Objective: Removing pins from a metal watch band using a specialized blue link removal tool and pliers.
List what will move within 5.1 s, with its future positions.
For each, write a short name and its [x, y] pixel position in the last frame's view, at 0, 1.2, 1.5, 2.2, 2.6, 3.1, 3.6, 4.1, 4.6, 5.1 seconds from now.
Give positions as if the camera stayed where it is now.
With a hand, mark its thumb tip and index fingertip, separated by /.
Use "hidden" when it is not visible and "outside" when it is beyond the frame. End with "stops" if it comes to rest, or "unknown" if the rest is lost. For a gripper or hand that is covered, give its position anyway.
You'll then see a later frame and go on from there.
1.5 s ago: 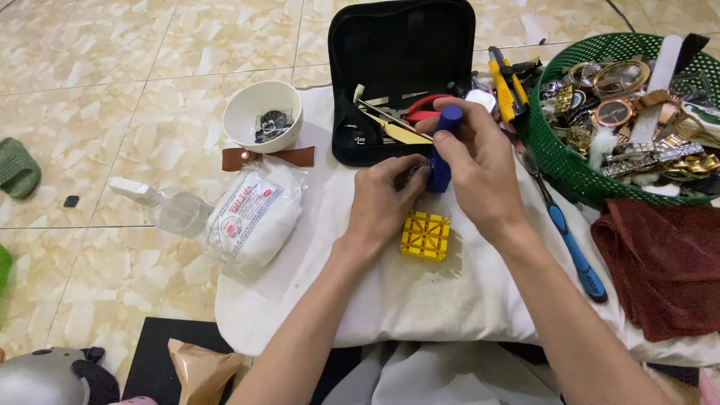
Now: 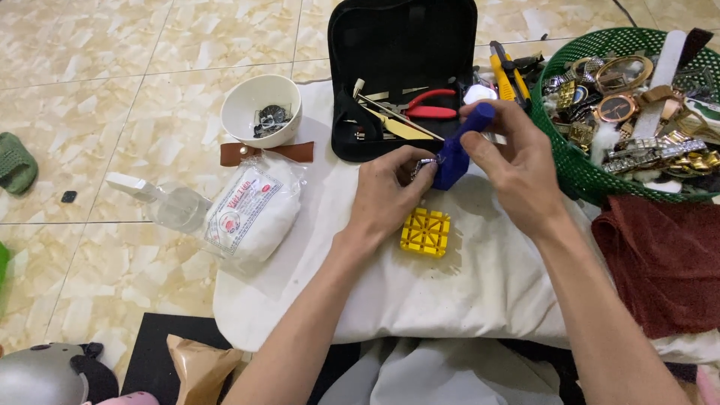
blue link removal tool: [454, 155] [439, 169] [439, 169] [439, 169] [439, 169] [439, 169] [439, 169] [441, 167] stops
silver metal watch band segment: [424, 164] [405, 152] [402, 154] [415, 160] [421, 153] [420, 155] [422, 159] [426, 152] [430, 152] [437, 148]
left hand: [430, 168]/[431, 160] [413, 160]/[413, 152] [408, 160]/[406, 151] [414, 169]/[417, 151] [422, 165]/[414, 140] [421, 174]/[407, 130] [411, 165]/[416, 140] [414, 163]/[419, 155] [416, 159]/[420, 155] [419, 155]/[409, 142]
right hand: [460, 135]/[464, 109] [470, 172]/[477, 152] [471, 171]/[476, 153] [470, 172]/[476, 153] [469, 172]/[475, 153] [469, 171]/[475, 152] [470, 172]/[475, 153] [473, 167]/[480, 153] [467, 167]/[481, 149] [464, 178]/[479, 153]

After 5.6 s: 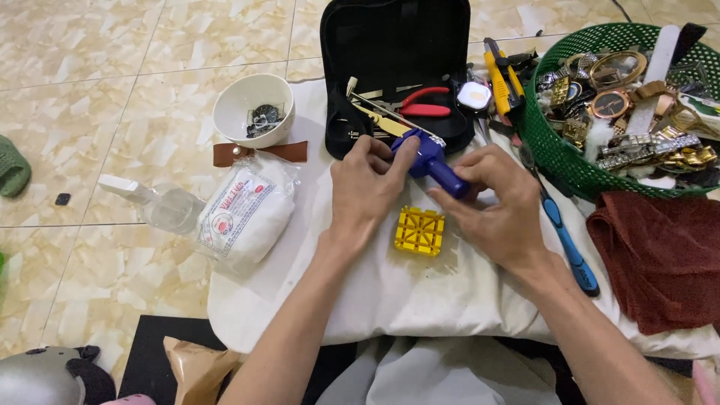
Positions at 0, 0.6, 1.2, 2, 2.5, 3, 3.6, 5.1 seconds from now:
blue link removal tool: [430, 161] [404, 157] [395, 152] [417, 161] [416, 161] [421, 160] [426, 163] [432, 159]
silver metal watch band segment: [436, 141] [423, 165] [443, 172] [461, 134] [433, 136] [429, 139] [433, 140] [436, 138]
left hand: [417, 142]/[393, 159] [402, 139]/[401, 138] [387, 135]/[388, 104] [415, 150]/[415, 124] [429, 175]/[417, 125] [429, 171]/[414, 122] [418, 153]/[414, 121] [423, 157]/[418, 122]
right hand: [426, 184]/[450, 171] [427, 171]/[440, 165] [449, 184]/[434, 155] [475, 140]/[465, 122] [439, 146]/[437, 129] [439, 137]/[437, 128] [445, 142]/[438, 132] [451, 141]/[447, 132]

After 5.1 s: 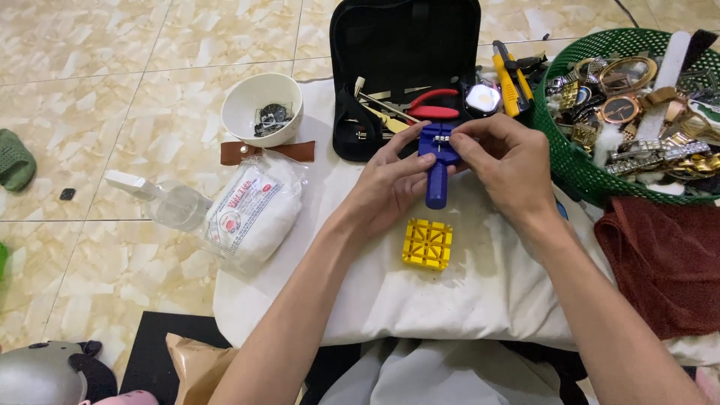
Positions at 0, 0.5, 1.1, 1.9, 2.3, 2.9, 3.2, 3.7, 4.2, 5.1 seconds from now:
blue link removal tool: [439, 160] [439, 157] [431, 166] [416, 140] [415, 141] [422, 145] [422, 146] [419, 147] [436, 169] [438, 165]
silver metal watch band segment: [443, 138] [446, 136] [434, 141] [406, 118] [402, 118] [416, 120] [415, 121] [415, 127] [437, 144] [437, 146]
left hand: [430, 158]/[425, 123] [425, 155]/[421, 125] [418, 141]/[401, 128] [390, 126]/[380, 101] [388, 125]/[377, 102] [396, 126]/[390, 99] [396, 127]/[388, 101] [397, 125]/[389, 104] [422, 139]/[427, 122] [425, 145]/[434, 135]
right hand: [458, 142]/[454, 133] [461, 138]/[458, 129] [442, 144]/[443, 126] [442, 160]/[440, 162] [438, 162]/[438, 160] [448, 153]/[436, 169] [443, 163]/[432, 170] [446, 156]/[440, 157] [448, 150]/[451, 137] [451, 142]/[445, 132]

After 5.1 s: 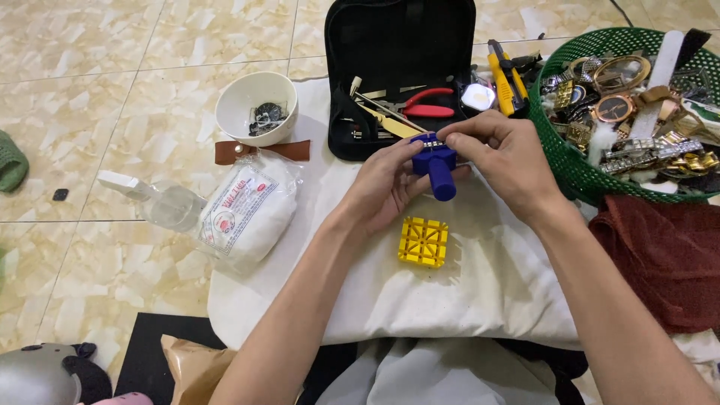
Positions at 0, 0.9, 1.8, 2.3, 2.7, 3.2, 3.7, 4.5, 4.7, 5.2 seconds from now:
blue link removal tool: [435, 163] [433, 164] [457, 149] [449, 160] [444, 167] [439, 165] [434, 162] [434, 166] [435, 172] [435, 177]
silver metal watch band segment: [434, 144] [437, 146] hidden hidden [420, 155] [418, 152] [420, 149] [427, 152] stops
left hand: [423, 143]/[431, 133] [424, 141]/[425, 145] [447, 162]/[427, 131] [431, 162]/[428, 134] [427, 171]/[427, 140] [427, 167]/[423, 138] [429, 164]/[421, 143] [436, 165]/[422, 143] [436, 171]/[416, 140] [434, 175]/[414, 136]
right hand: [448, 141]/[442, 131] [457, 153]/[446, 135] [465, 155]/[455, 136] [435, 194]/[429, 149] [443, 189]/[427, 152] [434, 175]/[429, 153] [427, 173]/[437, 136] [434, 169]/[439, 142] [435, 159]/[438, 141] [443, 145]/[439, 143]

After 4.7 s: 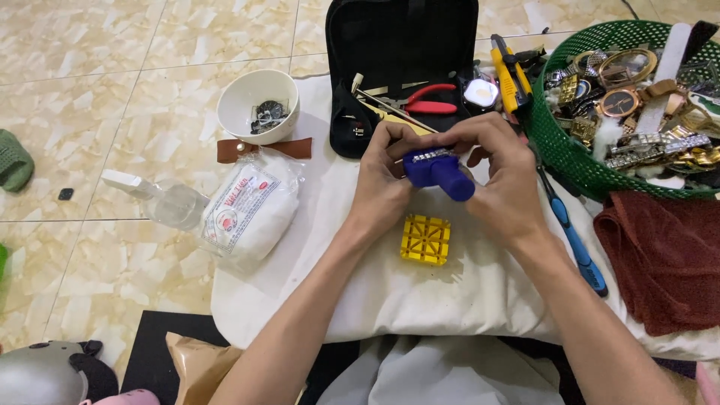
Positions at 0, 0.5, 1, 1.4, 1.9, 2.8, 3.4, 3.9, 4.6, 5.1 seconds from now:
left hand: [437, 171]/[416, 139] [434, 175]/[415, 136] [431, 175]/[416, 134] [441, 176]/[426, 139] [442, 172]/[430, 145] [436, 171]/[422, 144] [441, 173]/[427, 141] [443, 173]/[427, 144] stops
right hand: [436, 158]/[439, 140] [444, 145]/[440, 142] [443, 135]/[438, 144] [446, 126]/[442, 149] [448, 125]/[444, 148] [444, 145]/[444, 138] [452, 155]/[442, 139] [444, 147]/[448, 130] [451, 144]/[459, 127] [452, 150]/[456, 131]

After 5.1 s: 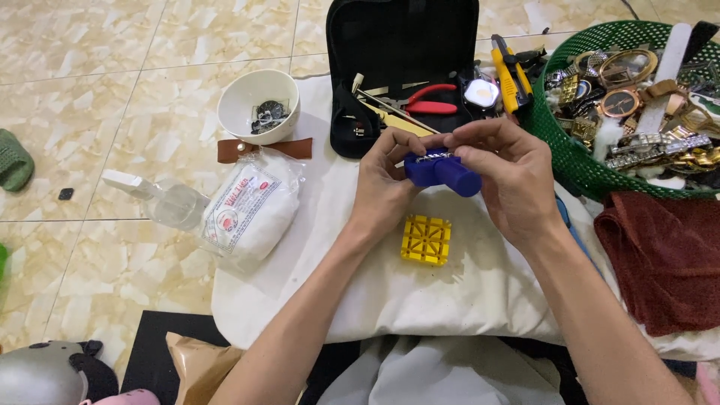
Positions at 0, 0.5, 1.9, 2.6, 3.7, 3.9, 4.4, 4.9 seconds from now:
left hand: [440, 173]/[424, 145] [441, 175]/[426, 148] [443, 172]/[435, 154] [429, 176]/[436, 149] [409, 171]/[424, 145] [409, 170]/[425, 146] [413, 169]/[420, 141] [417, 171]/[421, 141]
right hand: [453, 150]/[457, 131] [451, 153]/[456, 132] [443, 175]/[447, 145] [440, 161]/[442, 145] stops

